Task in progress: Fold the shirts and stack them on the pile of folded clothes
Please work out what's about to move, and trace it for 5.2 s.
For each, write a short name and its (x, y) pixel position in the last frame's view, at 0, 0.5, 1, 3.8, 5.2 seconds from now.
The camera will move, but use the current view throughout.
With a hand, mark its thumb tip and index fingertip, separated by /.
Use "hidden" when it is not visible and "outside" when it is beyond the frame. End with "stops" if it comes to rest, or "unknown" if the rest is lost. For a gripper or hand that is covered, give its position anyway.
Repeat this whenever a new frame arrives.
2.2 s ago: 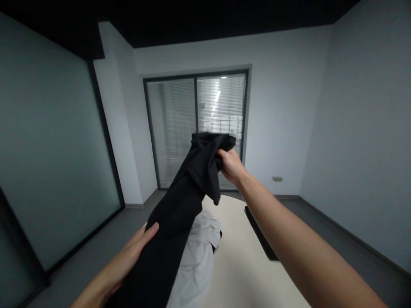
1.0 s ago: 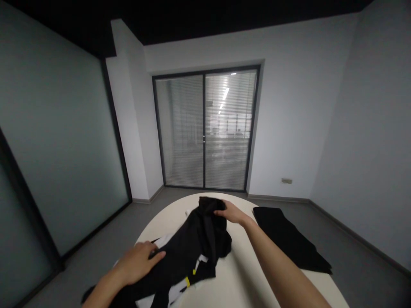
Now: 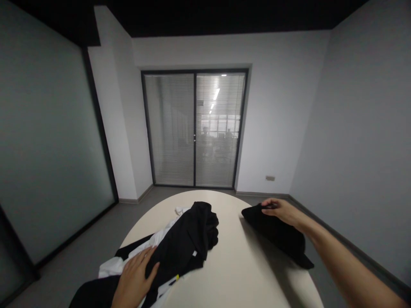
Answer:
black shirt with pink lettering: (279, 233) outside outside (180, 248) (159, 211)
left hand: (155, 262)/(155, 248) (153, 263)/(154, 248) (168, 277)/(173, 254) outside/(129, 261) unknown
right hand: (261, 210)/(263, 207) (245, 245)/(245, 238) (253, 295)/(231, 285) unknown

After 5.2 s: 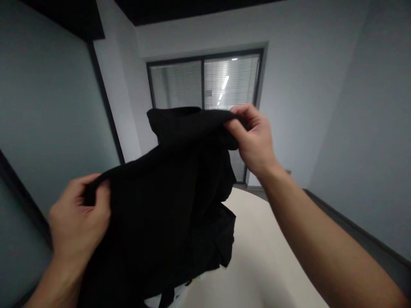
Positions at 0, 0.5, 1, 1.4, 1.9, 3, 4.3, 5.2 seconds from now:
black shirt with pink lettering: (167, 205) (184, 235) (184, 233) (175, 208) (169, 211) (175, 203) (178, 204) (178, 204)
white shirt: hidden hidden (121, 248) (130, 255) (140, 264) (134, 254) (147, 260) (147, 260)
right hand: (222, 121)/(221, 120) (209, 220)/(211, 204) (213, 270)/(203, 236) (194, 223)/(193, 208) (197, 215)/(200, 196) (206, 219)/(208, 206) unknown

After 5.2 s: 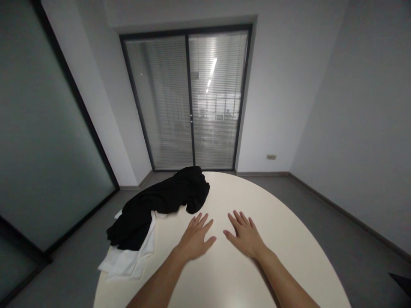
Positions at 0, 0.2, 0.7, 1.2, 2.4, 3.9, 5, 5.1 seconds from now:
black shirt with pink lettering: (164, 195) (164, 195) (164, 195) (164, 195) (178, 197) (190, 211) (209, 220) (209, 220)

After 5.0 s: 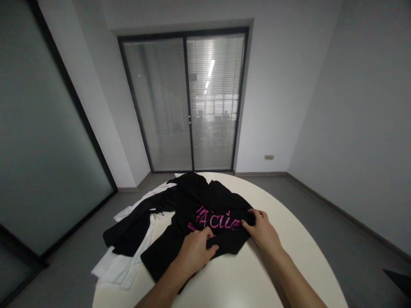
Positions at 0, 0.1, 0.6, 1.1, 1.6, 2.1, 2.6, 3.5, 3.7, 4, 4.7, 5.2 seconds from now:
black shirt with pink lettering: (205, 221) (206, 221) (209, 217) (209, 216) (213, 216) (214, 216) (220, 227) (213, 230) (215, 228) (214, 225) (215, 242) (217, 241)
left hand: (216, 246)/(214, 240) (223, 256)/(222, 241) (218, 242)/(218, 230) (220, 241)/(218, 227) (201, 241)/(213, 228) (197, 230)/(202, 224) (212, 248)/(205, 253) (183, 228)/(179, 216) (208, 246)/(208, 240) (218, 268)/(219, 261) outside/(226, 304) (232, 290)/(236, 255)
right hand: (246, 220)/(248, 211) (250, 226)/(243, 216) (243, 215)/(244, 215) (239, 223)/(235, 221) (256, 209)/(254, 208) (255, 210)/(258, 201) (272, 228)/(268, 232) (239, 230)/(237, 219) (244, 228)/(238, 221) (248, 224)/(244, 220) (237, 233)/(245, 241) (262, 228)/(262, 226)

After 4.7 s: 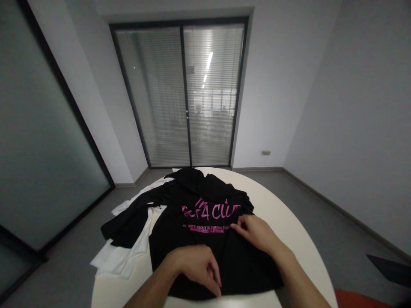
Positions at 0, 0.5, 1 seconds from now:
left hand: (220, 293)/(221, 289) (228, 277)/(232, 245) (241, 304)/(244, 279)
right hand: (233, 224)/(241, 232) (257, 219)/(258, 218) (257, 215)/(259, 216)

